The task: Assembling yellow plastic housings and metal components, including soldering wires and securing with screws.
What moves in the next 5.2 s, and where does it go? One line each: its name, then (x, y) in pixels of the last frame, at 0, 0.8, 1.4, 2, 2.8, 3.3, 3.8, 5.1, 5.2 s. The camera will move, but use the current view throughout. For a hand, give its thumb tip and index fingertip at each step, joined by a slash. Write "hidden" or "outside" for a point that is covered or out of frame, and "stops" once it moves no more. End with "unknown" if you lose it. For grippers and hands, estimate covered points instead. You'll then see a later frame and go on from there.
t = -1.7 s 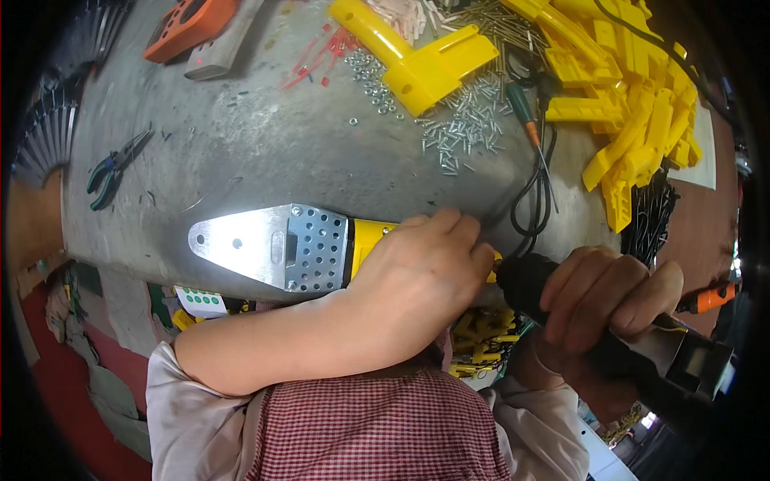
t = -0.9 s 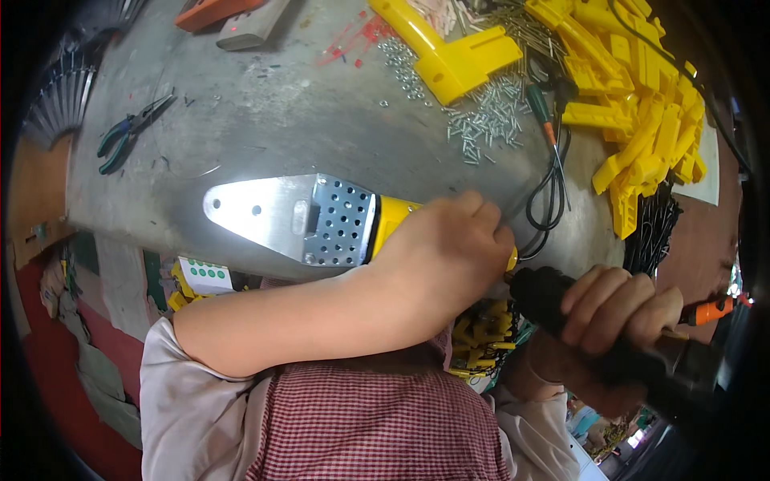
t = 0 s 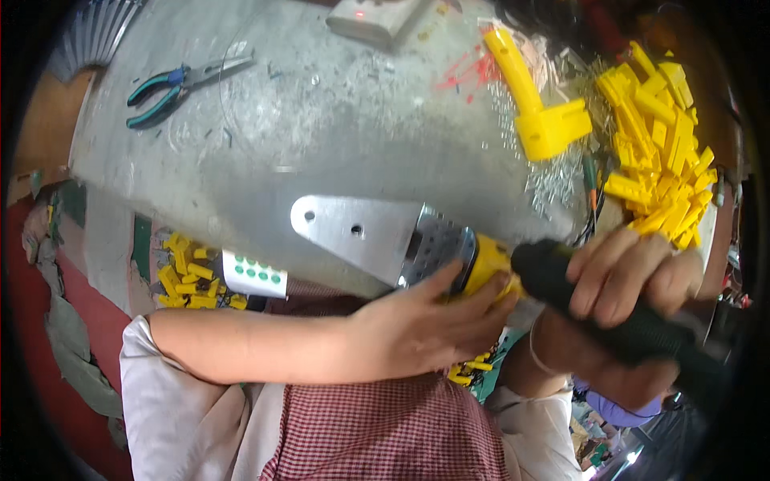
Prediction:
yellow welding tool with metal plate and cord: (455, 256) (487, 207) (448, 213) (521, 244) (479, 231) (469, 226) (479, 223) (481, 232) (477, 233)
dark green electric screwdriver: (626, 319) (577, 408) (626, 304) (637, 301) (637, 301) (633, 316) (603, 428) (603, 425) (600, 418)
left hand: (459, 345)/(490, 328) (480, 292)/(519, 285) (445, 318)/(487, 300) (556, 285)/(544, 271) (481, 305)/(514, 298) (499, 314)/(510, 306) (505, 310)/(518, 306) (515, 316)/(520, 307) (511, 316)/(514, 308)
right hand: (658, 412)/(658, 286) (630, 444)/(642, 420) (618, 309)/(634, 306) (482, 291)/(543, 295) (577, 326)/(598, 321) (629, 310)/(638, 310) outside/(654, 404) outside/(642, 423) (592, 480)/(636, 415)

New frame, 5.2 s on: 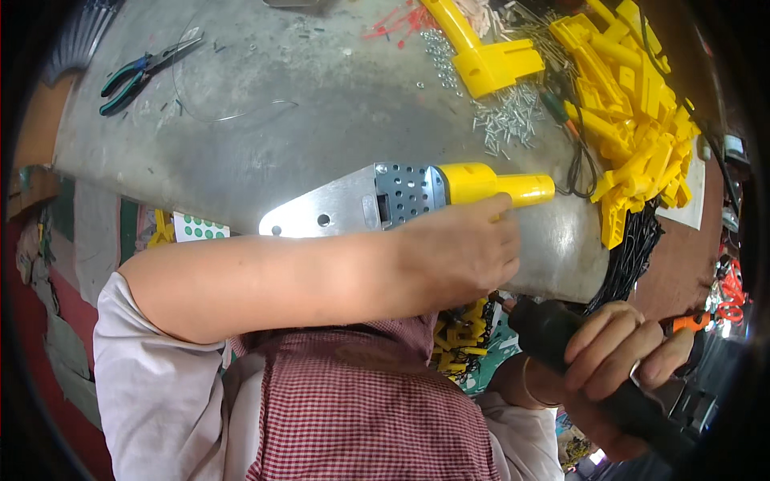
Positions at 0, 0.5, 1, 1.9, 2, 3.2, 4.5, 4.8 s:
yellow welding tool with metal plate and cord: (440, 190) (447, 196) (435, 197) (445, 230) (447, 223) stops
dark green electric screwdriver: (602, 375) (597, 356) (617, 372) (620, 271) (621, 264) (624, 253) stops
yellow plastic housing: (488, 58) (488, 58) (488, 58) (488, 58) (488, 58) outside outside outside
long brass screw: hidden hidden hidden hidden hidden hidden (529, 102) (530, 198)
left hand: (483, 272)/(485, 263) (473, 273)/(478, 265) (471, 282)/(474, 270) (378, 235)/(410, 167) (378, 222)/(412, 163) (485, 15)/(516, 7) (487, 152)/(498, 104) (397, 144)/(425, 111)
right hand: (600, 462)/(649, 370) (581, 458)/(639, 355) (631, 378)/(619, 368) (612, 281)/(626, 281) (607, 280)/(622, 277) (548, 73)/(549, 73) (526, 134)/(516, 136) (535, 228)/(545, 221)

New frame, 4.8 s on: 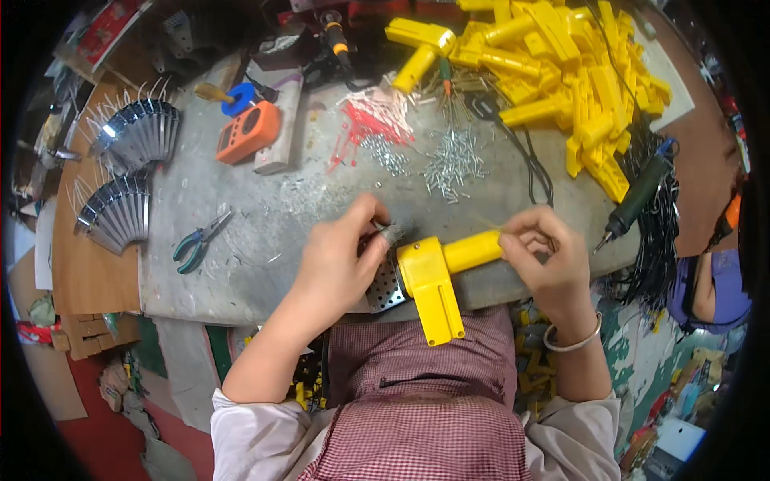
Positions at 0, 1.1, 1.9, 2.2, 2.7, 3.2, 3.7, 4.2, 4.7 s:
yellow welding tool with metal plate and cord: (423, 274) (438, 278) (445, 283) (441, 279) (432, 279) (440, 281) (426, 279) stops
dark green electric screwdriver: (638, 195) (638, 195) (638, 195) (638, 195) (638, 195) (638, 195) (659, 219) (570, 225) (561, 228)
long brass screw: (486, 222) (468, 273) (455, 289) (459, 284) (459, 277) hidden hidden hidden hidden
left hand: (374, 239)/(379, 210) (412, 242)/(441, 215) (449, 260)/(483, 236) (436, 243)/(450, 223) (430, 235)/(451, 219) (424, 245)/(448, 234) (416, 305)/(402, 243) (393, 310)/(394, 254) (397, 311)/(399, 255)
right hand: (504, 242)/(508, 232) (490, 275)/(496, 267) (474, 290)/(480, 282) (477, 287)/(481, 281) (478, 276)/(483, 271) (531, 281)/(536, 253) (654, 223)/(649, 190) (621, 200)/(593, 181) (616, 200)/(589, 184)

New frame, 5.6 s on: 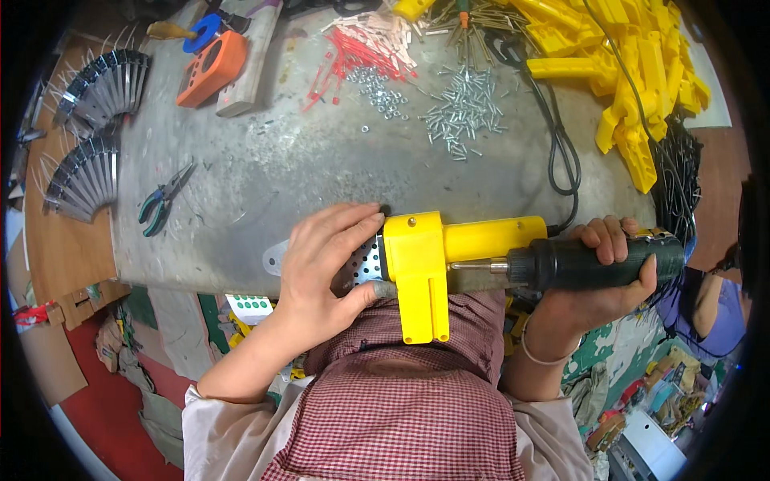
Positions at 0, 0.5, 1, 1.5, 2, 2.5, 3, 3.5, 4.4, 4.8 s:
dark green electric screwdriver: (587, 262) (582, 267) (583, 262) (581, 263) (590, 262) (588, 266) (580, 271) (610, 236) (597, 215) (592, 224)
left hand: (375, 281)/(377, 219) (378, 283)/(382, 218) (319, 177)/(360, 145) (311, 210)/(310, 202) (375, 287)/(367, 278) (372, 284)/(371, 271) (369, 288)/(377, 274) (331, 198)/(330, 190) (361, 259)/(366, 237) (363, 258)/(374, 239)
right hand: (653, 260)/(634, 228) (647, 265)/(629, 232) (641, 257)/(620, 222) (643, 260)/(626, 226) (647, 260)/(629, 225) (650, 263)/(631, 238) (649, 271)/(632, 243) (676, 235)/(655, 194) (651, 196)/(624, 177) (657, 204)/(628, 186)

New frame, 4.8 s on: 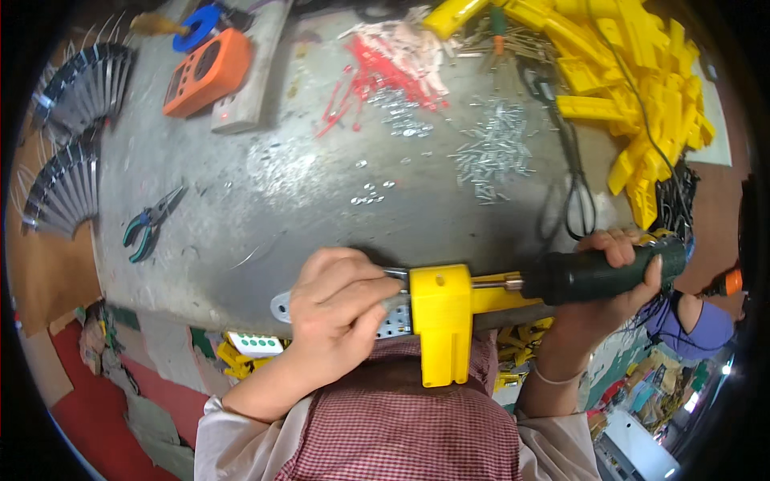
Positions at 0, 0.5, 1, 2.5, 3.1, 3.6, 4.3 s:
yellow welding tool with metal plate and cord: (438, 301) (417, 307) (327, 342) (174, 236) stops
dark green electric screwdriver: (599, 273) (676, 264) (668, 265) stops
metal heating plate with white wires: hidden hidden hidden (363, 300) (388, 305) (407, 280) (362, 299)
black ring gasket: hidden hidden hidden hidden (467, 188) (447, 270) (407, 288)
yellow plastic housing: hidden hidden hidden hidden (633, 188) (633, 188) (663, 185)
left hand: (381, 303)/(395, 287) (356, 346)/(373, 306) (274, 356)/(254, 337) (320, 340)/(316, 286) (405, 329)/(392, 242) (403, 312)/(432, 233) (412, 316)/(431, 247)
right hand: (659, 258)/(636, 238) (656, 274)/(676, 259) (535, 109)/(533, 86) (391, 24)/(399, 28) (496, 186)/(491, 175) (458, 283)/(456, 266) (676, 198)/(691, 175)

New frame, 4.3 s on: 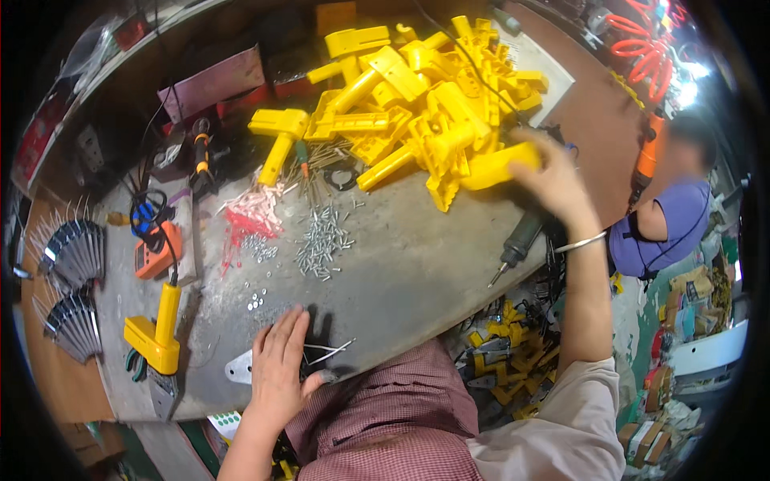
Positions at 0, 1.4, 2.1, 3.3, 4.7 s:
dark green electric screwdriver: (527, 228) (527, 228) (527, 228) (527, 228) (538, 213)
yellow plastic housing: (500, 166) (206, 356) (249, 336) (253, 325) (329, 338)
long brass screw: hidden (388, 249) (350, 267) hidden hidden
left hand: (324, 372)/(302, 316) (216, 372)/(206, 341) (265, 372)/(265, 331) (281, 373)/(262, 325) (323, 379)/(326, 323)
right hand: (515, 165)/(519, 134) (403, 255)/(409, 250) (345, 288)/(337, 267) (306, 335)/(276, 323) (513, 232)/(555, 204)

